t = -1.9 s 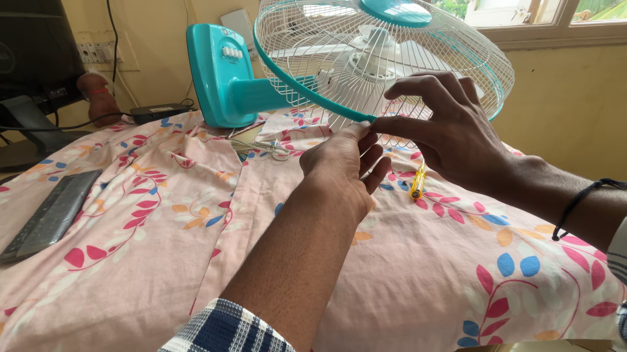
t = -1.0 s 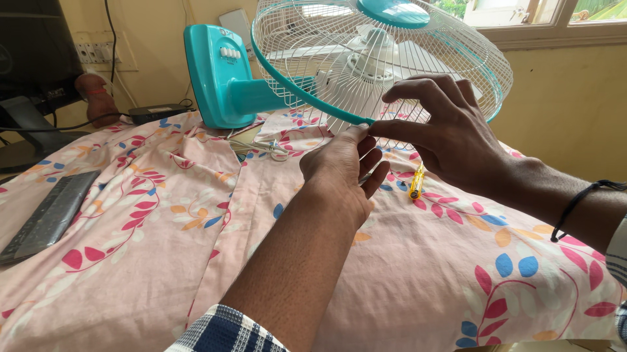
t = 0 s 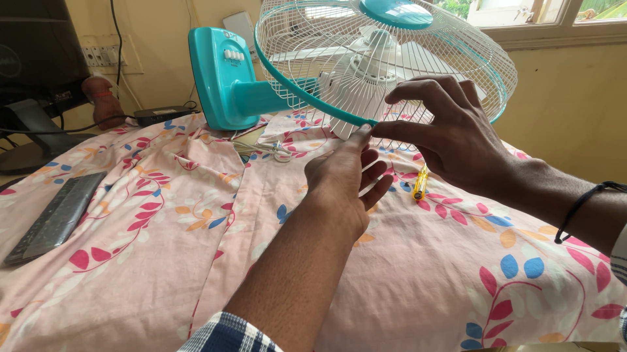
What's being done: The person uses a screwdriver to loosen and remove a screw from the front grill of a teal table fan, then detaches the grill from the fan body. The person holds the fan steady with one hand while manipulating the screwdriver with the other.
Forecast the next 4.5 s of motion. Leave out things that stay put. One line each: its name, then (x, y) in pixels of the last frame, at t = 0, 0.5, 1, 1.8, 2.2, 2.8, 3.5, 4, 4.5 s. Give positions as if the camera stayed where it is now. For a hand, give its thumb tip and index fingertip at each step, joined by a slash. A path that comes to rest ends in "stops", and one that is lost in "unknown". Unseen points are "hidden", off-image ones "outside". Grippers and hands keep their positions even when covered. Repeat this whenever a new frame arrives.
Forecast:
left hand: (367, 130)/(371, 144) (367, 131)/(368, 143) (368, 124)/(371, 139) (367, 136)/(376, 134) (371, 126)/(378, 133) (368, 132)/(382, 134) (368, 126)/(372, 135) stops
right hand: (410, 136)/(375, 134) (408, 134)/(376, 133) (402, 136)/(377, 131) (399, 137)/(380, 127) (395, 130)/(383, 103) (395, 136)/(379, 122) (394, 135)/(377, 123) (395, 131)/(380, 119) (397, 126)/(381, 114)

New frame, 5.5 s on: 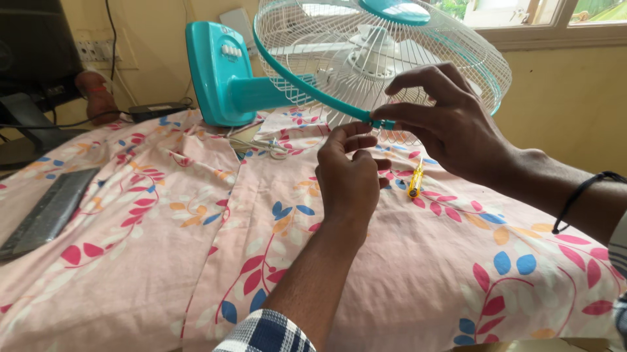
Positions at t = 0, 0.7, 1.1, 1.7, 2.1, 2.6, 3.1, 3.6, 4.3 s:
left hand: (365, 146)/(373, 128) (368, 121)/(374, 135) (365, 131)/(371, 135) (372, 126)/(371, 135) (366, 132)/(372, 133) (366, 134)/(375, 132) (376, 120)/(376, 132) (376, 116)/(382, 133) (373, 122)/(370, 134)
right hand: (392, 128)/(377, 115) (390, 131)/(375, 117) (388, 134)/(373, 123) (387, 131)/(374, 119) (388, 132)/(375, 121) (389, 132)/(376, 117) (389, 128)/(404, 86) (389, 131)/(374, 114) (385, 133)/(370, 119)

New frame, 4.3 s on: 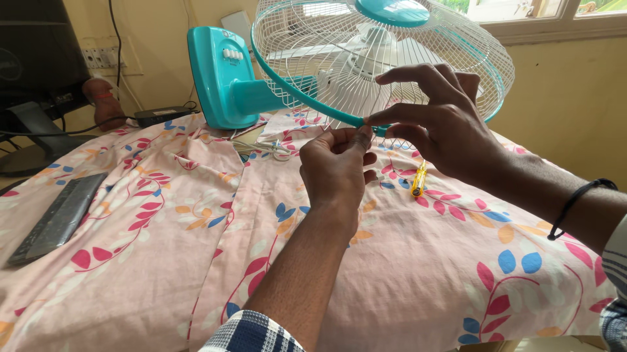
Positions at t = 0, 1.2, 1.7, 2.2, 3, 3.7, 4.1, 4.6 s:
left hand: (371, 125)/(369, 136) (358, 124)/(368, 131) (362, 126)/(369, 130) (358, 126)/(367, 136) (362, 131)/(368, 133) (365, 122)/(366, 142) (369, 128)/(368, 139) (373, 126)/(372, 136)
right hand: (383, 136)/(368, 122) (381, 133)/(388, 90) (380, 133)/(392, 90) (380, 135)/(391, 94) (381, 136)/(394, 92) (382, 135)/(399, 96) (379, 132)/(406, 102) (395, 136)/(403, 137)

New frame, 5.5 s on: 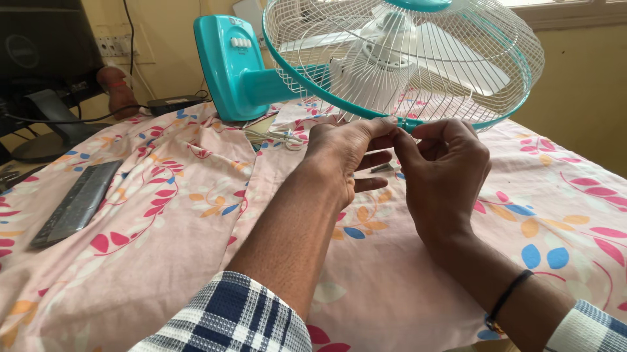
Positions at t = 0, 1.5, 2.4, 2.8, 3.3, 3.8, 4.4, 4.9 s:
left hand: (395, 120)/(389, 130) (391, 122)/(383, 132) (381, 114)/(390, 132) (390, 119)/(384, 137) (390, 116)/(395, 131) (381, 121)/(380, 131) (390, 121)/(386, 133) (384, 121)/(387, 134)
right hand: (396, 129)/(413, 140) (392, 129)/(410, 137) (394, 128)/(406, 130) (388, 131)/(412, 140) (395, 135)/(417, 139) (393, 128)/(420, 137) (392, 130)/(438, 126) (389, 129)/(443, 114)

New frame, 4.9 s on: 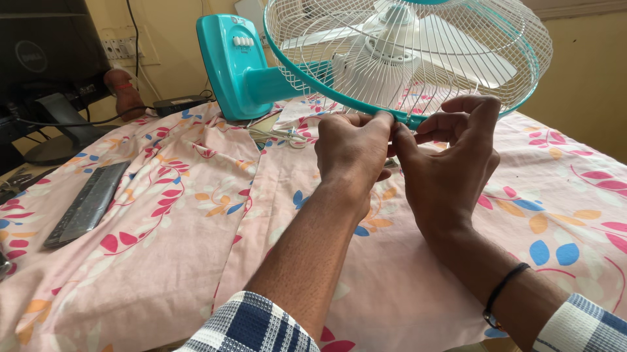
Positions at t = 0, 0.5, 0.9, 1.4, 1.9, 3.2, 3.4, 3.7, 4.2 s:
right hand: (394, 125)/(449, 108) (396, 125)/(450, 109) (395, 126)/(449, 105) (399, 128)/(447, 106) (418, 127)/(448, 102) stops

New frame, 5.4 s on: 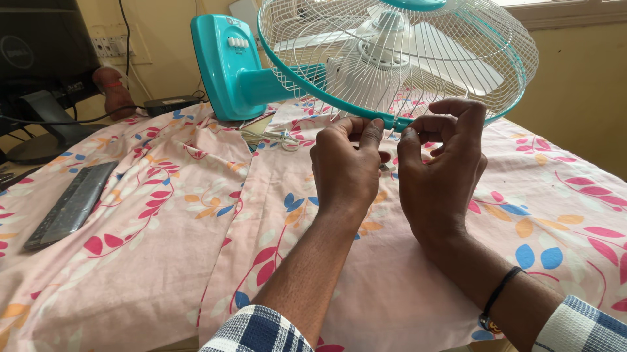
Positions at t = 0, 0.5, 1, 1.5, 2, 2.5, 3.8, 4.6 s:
left hand: (381, 121)/(380, 133) (379, 115)/(381, 132) (381, 126)/(382, 131) (383, 120)/(382, 133) (372, 102)/(388, 133) (375, 105)/(394, 133) (339, 115)/(345, 138) (337, 116)/(332, 126)
right hand: (410, 133)/(437, 111) (410, 132)/(437, 110) (409, 132)/(438, 110) (406, 133)/(435, 111) (391, 134)/(432, 113) (397, 133)/(444, 114) (380, 143)/(398, 111) (376, 154)/(379, 121)

